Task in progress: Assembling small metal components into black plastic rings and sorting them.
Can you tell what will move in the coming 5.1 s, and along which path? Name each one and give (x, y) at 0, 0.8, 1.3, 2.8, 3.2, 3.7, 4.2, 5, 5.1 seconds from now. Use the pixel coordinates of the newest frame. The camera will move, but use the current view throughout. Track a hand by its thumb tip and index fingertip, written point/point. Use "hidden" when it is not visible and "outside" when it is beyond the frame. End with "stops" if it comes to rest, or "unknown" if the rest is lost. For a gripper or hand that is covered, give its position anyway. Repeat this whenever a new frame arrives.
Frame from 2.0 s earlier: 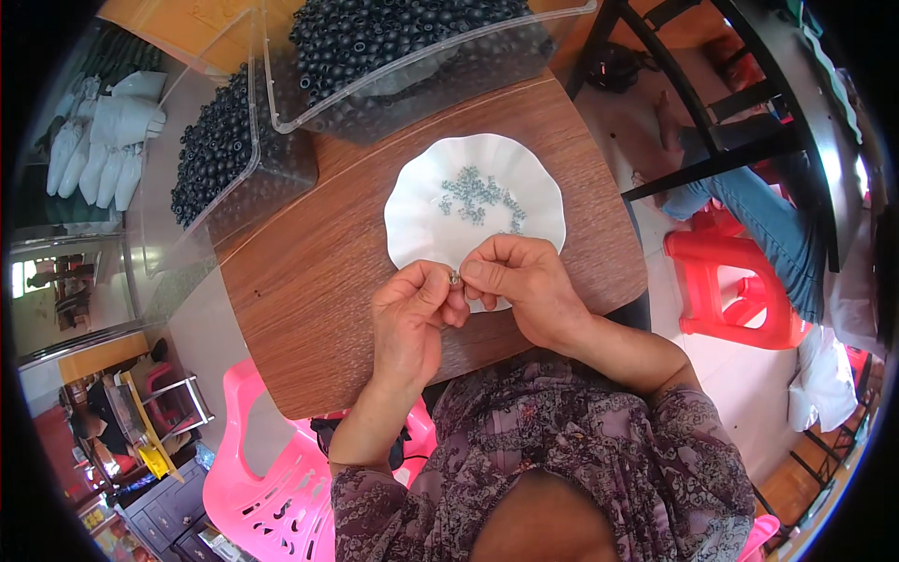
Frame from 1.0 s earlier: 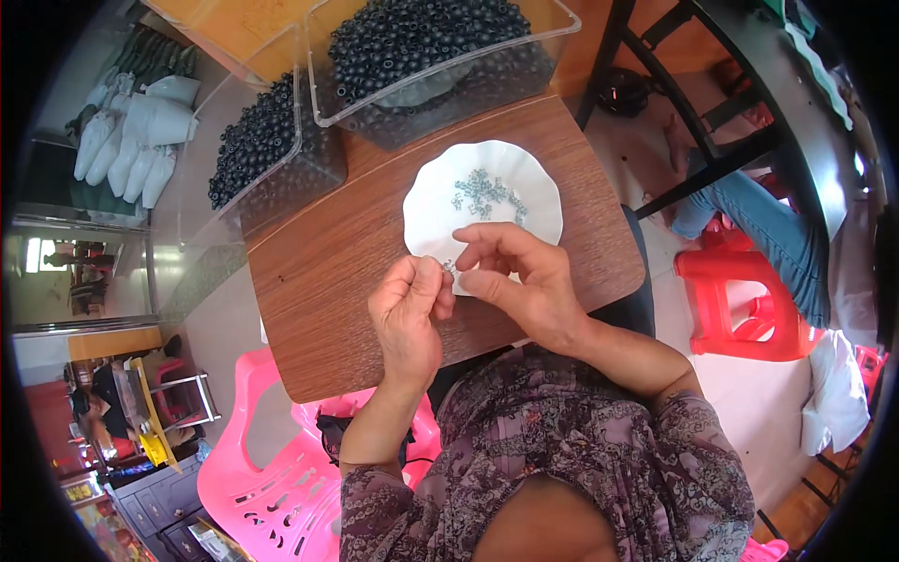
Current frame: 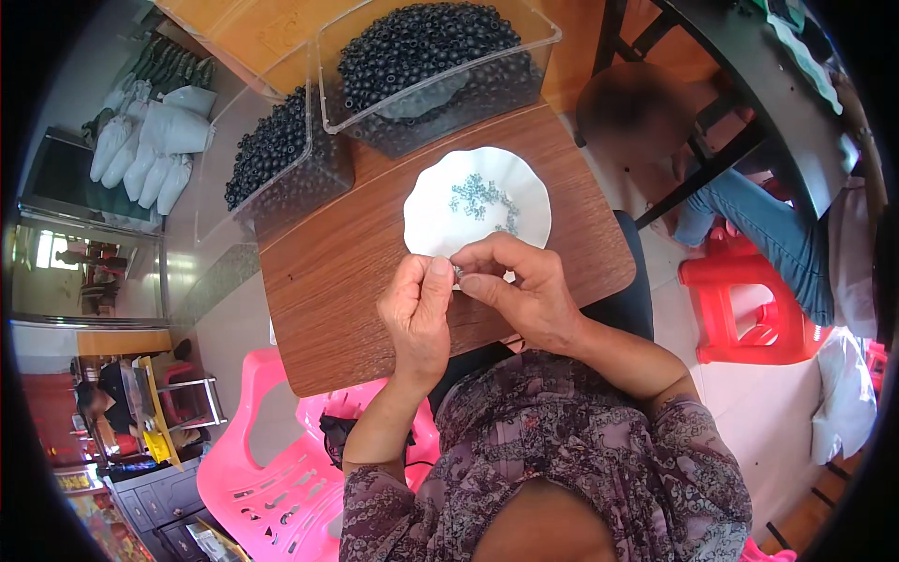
left hand: (440, 259)/(448, 285) (437, 254)/(447, 282) (439, 265)/(449, 283) (450, 267)/(445, 271) (443, 266)/(442, 266) stops
right hand: (471, 278)/(463, 262) (463, 279)/(458, 264) (466, 281)/(470, 271) (467, 271)/(465, 285) (461, 283)/(457, 274) (462, 284)/(459, 266) (466, 281)/(460, 262) (463, 280)/(459, 268) (462, 285)/(458, 273)

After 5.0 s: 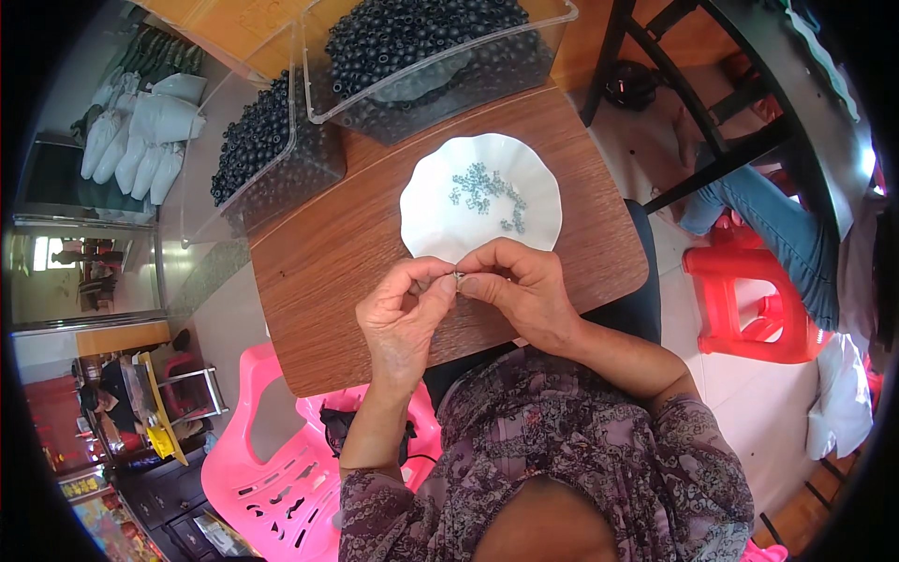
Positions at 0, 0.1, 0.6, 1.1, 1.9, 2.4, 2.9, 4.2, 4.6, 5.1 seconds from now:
small metal spring: (457, 275) (456, 277) (457, 281) (456, 281) (446, 283) (448, 278) (444, 277) (439, 264) stops
small metal spring: (461, 277) (461, 278) (460, 282) (460, 282) (451, 284) (452, 280) (450, 279) (444, 265) stops
left hand: (449, 278)/(446, 265) (447, 275)/(445, 266) (448, 278)/(447, 272) (447, 277)/(447, 272) (436, 278)/(438, 275) (441, 272)/(441, 270) (438, 272)/(437, 270) (428, 262)/(428, 260) (431, 264)/(430, 262) (437, 266)/(436, 264)
right hand: (467, 285)/(462, 271) (465, 289)/(461, 276) (465, 290)/(466, 281) (465, 287)/(467, 277) (461, 288)/(468, 282) (463, 287)/(467, 278) (458, 287)/(461, 280) (447, 279)/(444, 265) (452, 272)/(448, 263) (460, 266)/(454, 256)

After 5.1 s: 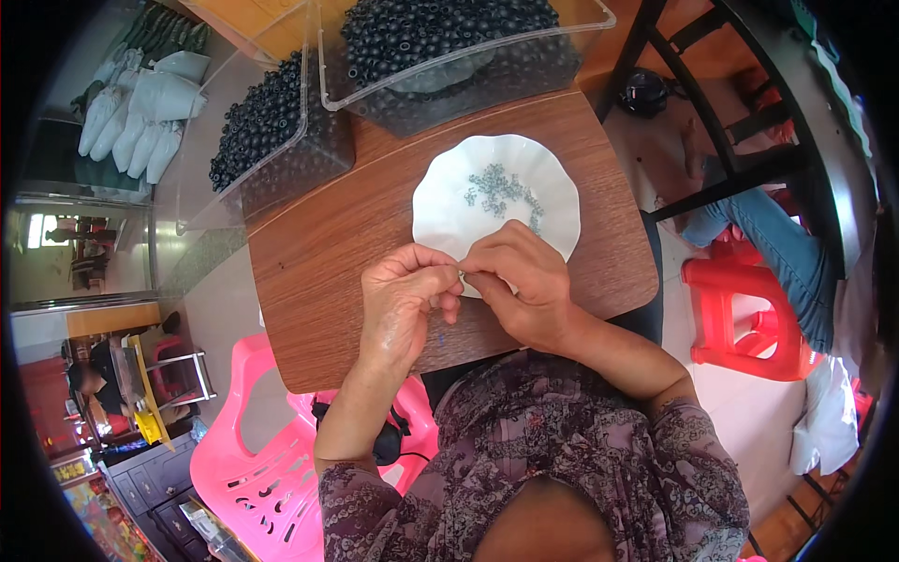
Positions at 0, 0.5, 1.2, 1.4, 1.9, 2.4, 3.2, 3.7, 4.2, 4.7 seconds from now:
small metal spring: (461, 273) (462, 266) (468, 269) hidden hidden hidden (473, 226) (473, 226) (473, 226) hidden
small metal spring: (464, 274) (465, 268) (471, 271) (482, 266) (510, 254) (538, 242) hidden hidden (509, 242) (500, 262)
black plastic ring: hidden hidden hidden hidden hidden hidden hidden hidden (400, 168) (443, 242)
left hand: (451, 270)/(450, 268) (454, 265)/(453, 263) (456, 266)/(458, 263) (459, 268)/(461, 267) (467, 253)/(468, 253) (466, 243)/(465, 234) (387, 47)/(383, 41) (388, 43)/(380, 45) (390, 171)/(396, 151) (434, 254)/(439, 227)
right hand: (476, 272)/(471, 262) (475, 271)/(476, 264) (488, 275)/(483, 265) (491, 294)/(480, 284) (528, 306)/(514, 285) (546, 246)/(547, 231) (544, 239)/(546, 229) (546, 236)/(549, 226) (522, 243)/(522, 235) (511, 261)/(512, 250)

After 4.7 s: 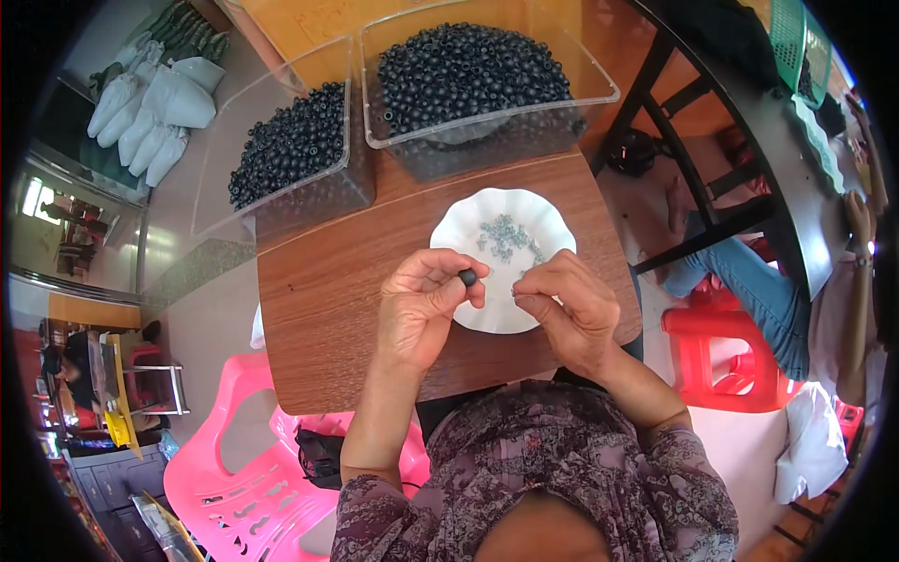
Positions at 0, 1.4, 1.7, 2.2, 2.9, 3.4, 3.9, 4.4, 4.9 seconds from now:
black plastic ring: (468, 277) (487, 321) (494, 311) (486, 275) (487, 275) (487, 276) (488, 275) (480, 273) (503, 295)
small black plastic plunger: hidden hidden hidden hidden hidden hidden hidden (444, 114) (517, 291)
left hand: (460, 285)/(464, 263) (489, 324)/(476, 277) (487, 313)/(488, 283) (482, 280)/(491, 264) (481, 280)/(489, 264) (479, 280)/(489, 266) (482, 281)/(490, 265) (476, 279)/(482, 262) (495, 299)/(505, 285)
right hand: (522, 297)/(525, 286) (522, 336)/(500, 309) (522, 326)/(502, 304) (523, 184)/(517, 175) (458, 86)/(454, 84) (468, 59)/(460, 58) (456, 89)/(450, 91) (459, 112)/(452, 111) (524, 298)/(518, 281)

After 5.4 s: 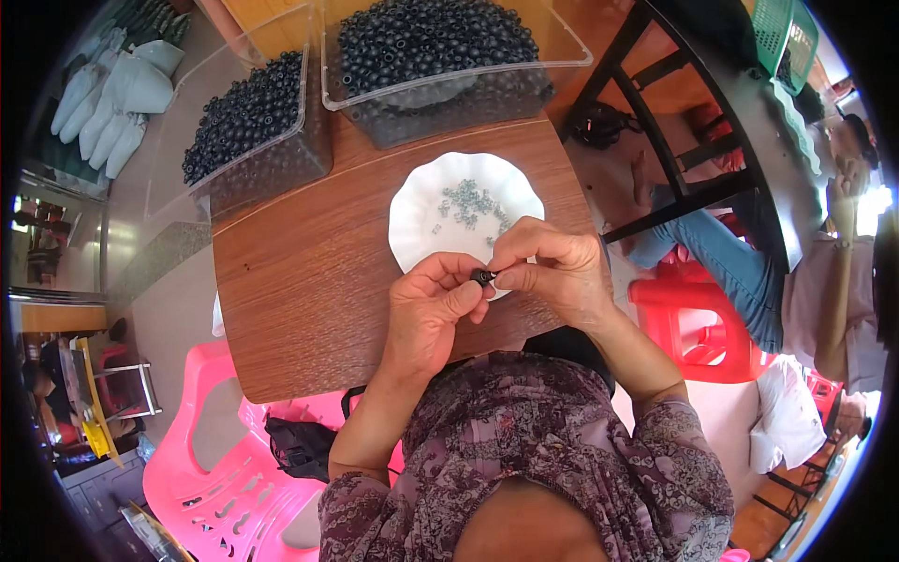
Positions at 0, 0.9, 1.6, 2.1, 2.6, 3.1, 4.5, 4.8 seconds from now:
black plastic ring: (480, 277) (496, 283) (493, 280) (495, 278) (495, 282) (495, 277) (497, 272) (500, 271)
left hand: (473, 283)/(478, 267) (493, 287)/(496, 272) (489, 283)/(493, 271) (491, 283)/(494, 270) (494, 287)/(494, 272) (497, 284)/(495, 271) (491, 278)/(493, 265) (488, 272)/(489, 261)
right hand: (498, 283)/(498, 266) (514, 292)/(514, 269) (518, 276)/(510, 261) (516, 281)/(513, 260) (513, 288)/(514, 272) (512, 284)/(512, 269) (509, 289)/(509, 257) (507, 281)/(513, 249)

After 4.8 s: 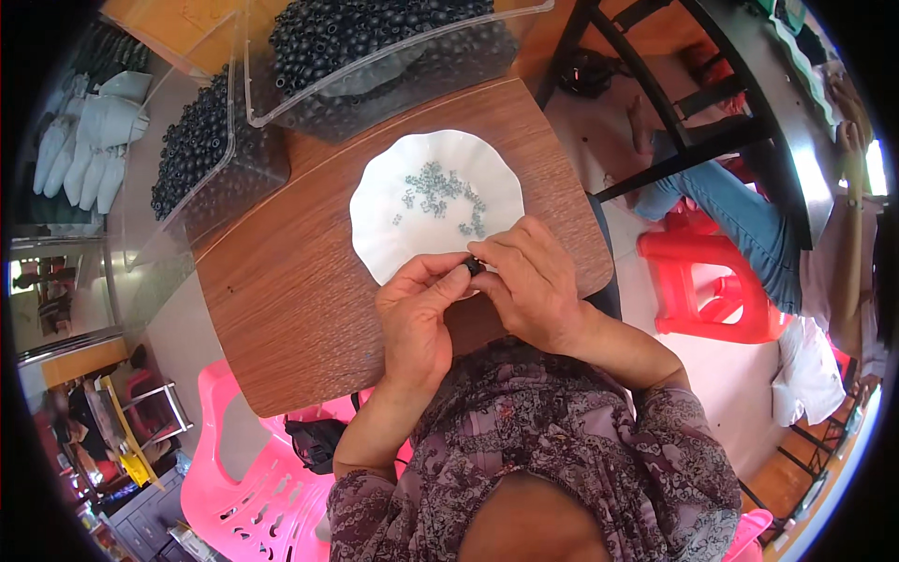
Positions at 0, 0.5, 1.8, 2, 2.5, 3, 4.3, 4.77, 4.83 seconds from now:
black plastic ring: (473, 266) (465, 272) (458, 256) (459, 253) (449, 243) (436, 256) (441, 265) (407, 267) (383, 263)
small black plastic plunger: (480, 263) hidden hidden hidden (453, 236) hidden hidden hidden hidden
left hand: (461, 269)/(462, 255) (463, 278)/(458, 260) (452, 265)/(445, 254) (454, 260)/(447, 250) (435, 259)/(437, 242) (435, 266)/(438, 252) (424, 263)/(439, 261) (409, 275)/(404, 263) (388, 271)/(380, 257)
right hand: (484, 275)/(483, 242) (488, 271)/(476, 250) (474, 267)/(464, 236) (472, 263)/(462, 232) (462, 256)/(457, 220) (452, 269)/(438, 233) (449, 275)/(445, 251) (439, 268)/(415, 242) (440, 246)/(416, 215)

